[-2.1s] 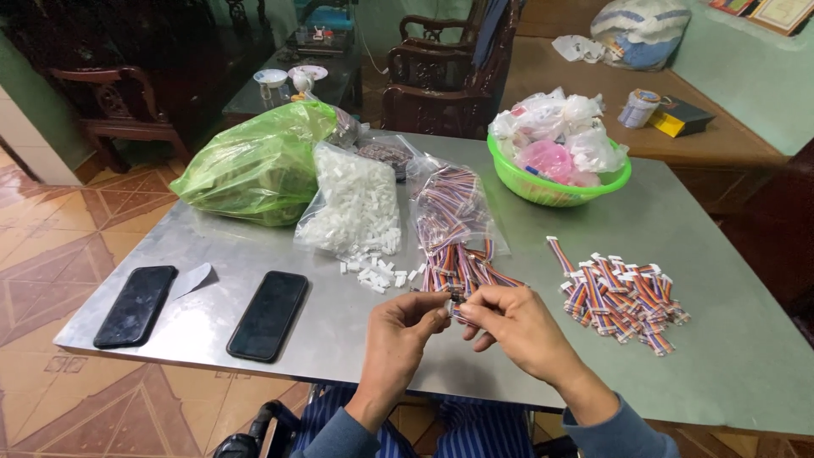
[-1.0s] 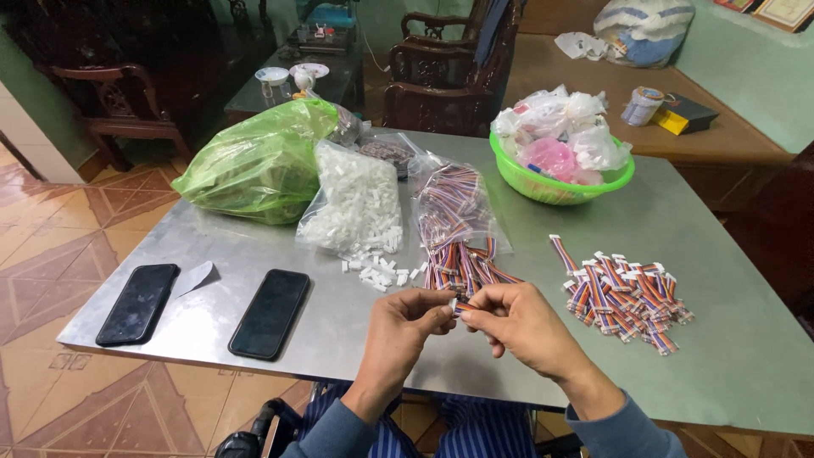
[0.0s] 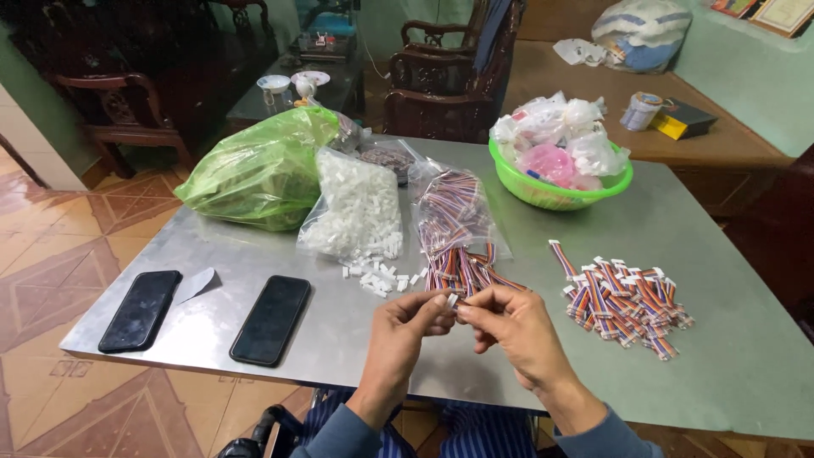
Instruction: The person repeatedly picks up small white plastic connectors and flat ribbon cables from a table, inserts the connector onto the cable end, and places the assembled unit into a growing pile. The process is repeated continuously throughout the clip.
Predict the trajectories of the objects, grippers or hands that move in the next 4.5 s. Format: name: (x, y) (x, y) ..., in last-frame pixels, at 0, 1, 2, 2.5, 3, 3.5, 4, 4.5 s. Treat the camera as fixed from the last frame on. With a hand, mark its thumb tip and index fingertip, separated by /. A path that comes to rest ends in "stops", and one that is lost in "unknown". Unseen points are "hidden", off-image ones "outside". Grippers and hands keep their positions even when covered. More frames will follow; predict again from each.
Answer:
multicolored ribbon cable: (478, 312) (469, 329) (470, 338) (472, 337) (470, 340) (517, 308) (509, 319) (505, 312)
small white plastic connector: (453, 300) (446, 310) (452, 311) (453, 306) (454, 308) (509, 274) (501, 286) (501, 281)
left hand: (443, 298)/(454, 293) (440, 302)/(441, 328) (446, 307)/(445, 329) (436, 301)/(451, 290) (450, 314)/(455, 305) (467, 335)/(491, 317) (449, 343)/(456, 343) (433, 345)/(435, 332)
right hand: (460, 309)/(464, 318) (447, 317)/(452, 325) (452, 323)/(456, 335) (457, 321)/(461, 332) (456, 328)/(458, 342) (508, 294)/(512, 312) (496, 307)/(503, 322) (494, 301)/(499, 313)

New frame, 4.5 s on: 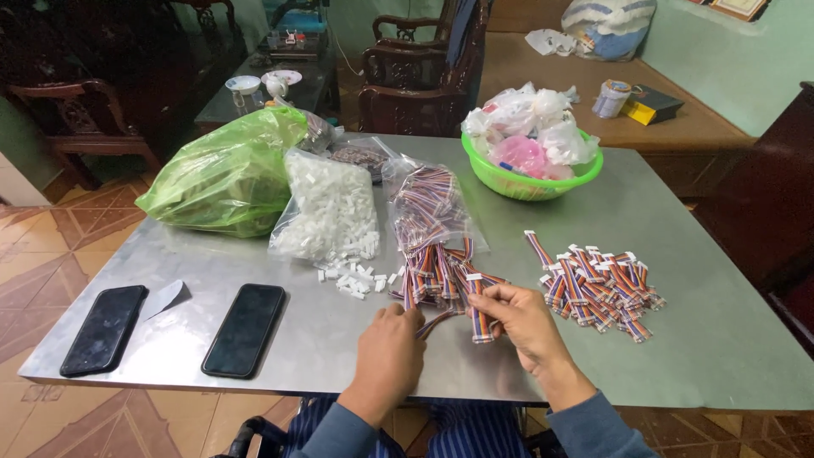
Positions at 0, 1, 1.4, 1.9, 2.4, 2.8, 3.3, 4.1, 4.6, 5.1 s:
multicolored ribbon cable: (480, 309) (537, 292) stops
small white plastic connector: (474, 277) (523, 271) stops
multicolored ribbon cable: (432, 323) (421, 301) (424, 298) (428, 309) (434, 329) (432, 354) (444, 359) (464, 317) stops
left hand: (413, 346)/(414, 332) (409, 317)/(417, 309) (430, 321)/(413, 295) (432, 340)/(409, 292) (432, 347)/(420, 303) (423, 318)/(423, 325) (430, 324)/(426, 330) (369, 309)/(373, 294) (363, 303)/(358, 308) (406, 312)/(406, 308)
right hand: (471, 298)/(476, 309) (458, 319)/(450, 302) (425, 320)/(421, 325) (422, 326)/(425, 328) (424, 317)/(432, 320) (416, 339)/(425, 346) (424, 345)/(439, 351) (443, 315)/(442, 321) (435, 318)/(437, 332) (431, 317)/(438, 332)

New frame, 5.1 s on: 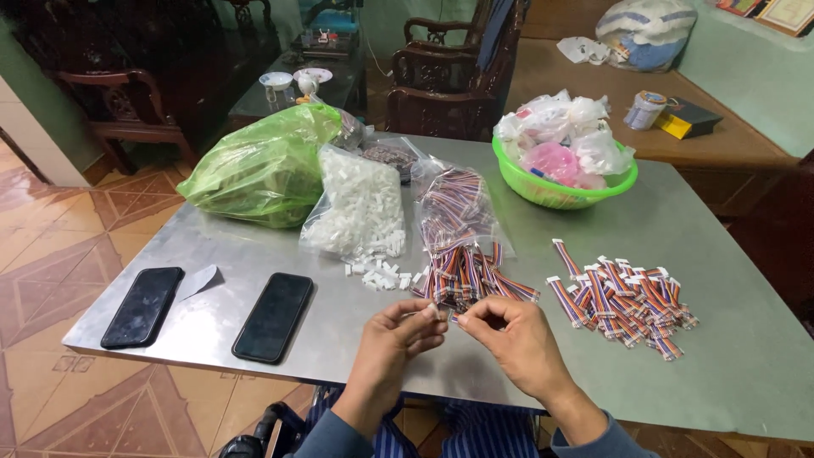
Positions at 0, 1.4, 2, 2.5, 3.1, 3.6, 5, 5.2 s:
small white plastic connector: (440, 313) (456, 310) (456, 312) (459, 311) (458, 312) (456, 313) (456, 306) (454, 306)
left hand: (433, 312)/(433, 308) (451, 308)/(458, 298) (453, 309)/(459, 302) (455, 309)/(461, 301) (455, 316)/(459, 301) (451, 315)/(457, 301) stops

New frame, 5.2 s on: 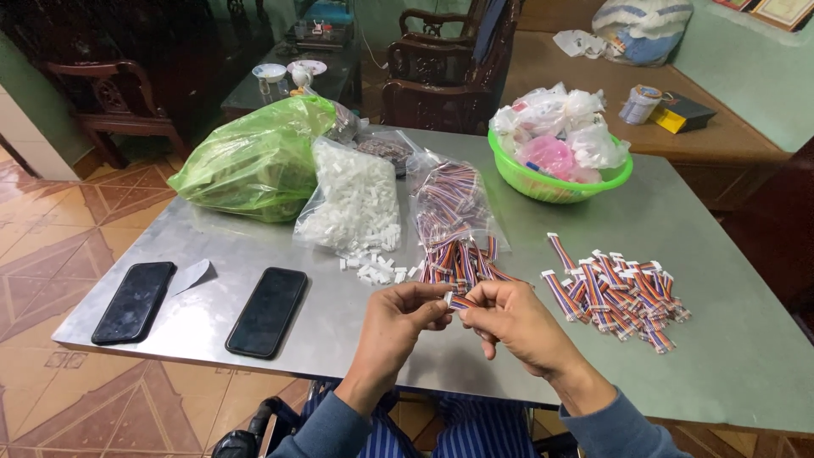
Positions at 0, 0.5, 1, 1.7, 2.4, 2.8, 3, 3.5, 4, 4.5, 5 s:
left hand: (447, 303)/(452, 290) (446, 303)/(451, 289) (450, 302)/(455, 290) (450, 301)/(455, 290) (445, 303)/(452, 295) (439, 290)/(443, 307) (442, 290)/(443, 309) (441, 292)/(442, 308) (437, 286)/(437, 314) (442, 292)/(447, 313) (446, 291)/(445, 315)
right hand: (459, 315)/(466, 323) (458, 312)/(463, 320) (460, 303)/(462, 314) (459, 308)/(462, 319) (454, 312)/(457, 320) (449, 306)/(449, 312) (450, 304)/(448, 315) (448, 303)/(446, 315) (444, 311)/(444, 314) (448, 306)/(448, 319) (453, 306)/(451, 319)

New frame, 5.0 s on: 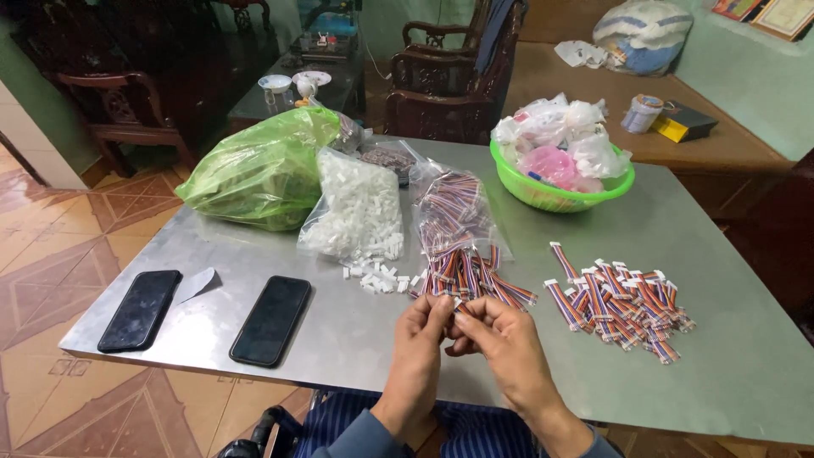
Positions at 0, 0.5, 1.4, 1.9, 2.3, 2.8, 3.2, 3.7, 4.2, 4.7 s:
multicolored ribbon cable: (474, 323) (475, 323) (472, 345) (472, 349) (473, 354) (471, 353) (473, 353) (476, 337) stops
small white plastic connector: (457, 303) (458, 300) (455, 312) (455, 318) (456, 322) (453, 322) (453, 322) (460, 309) (461, 302) (458, 309)
left hand: (449, 299)/(448, 323) (448, 296)/(453, 319) (457, 323)/(456, 304) (457, 328)/(456, 312) (460, 332)/(458, 318) (457, 332)/(454, 316) (459, 332)/(454, 315) (463, 320)/(460, 303) (462, 313)/(461, 296) (451, 302)/(450, 329)
right hand: (456, 314)/(454, 327) (455, 314)/(457, 323) (461, 327)/(460, 336) (459, 335)/(463, 346) (461, 334)/(466, 348) (458, 337)/(461, 349) (460, 336)/(464, 347) (465, 325)/(469, 342) stops

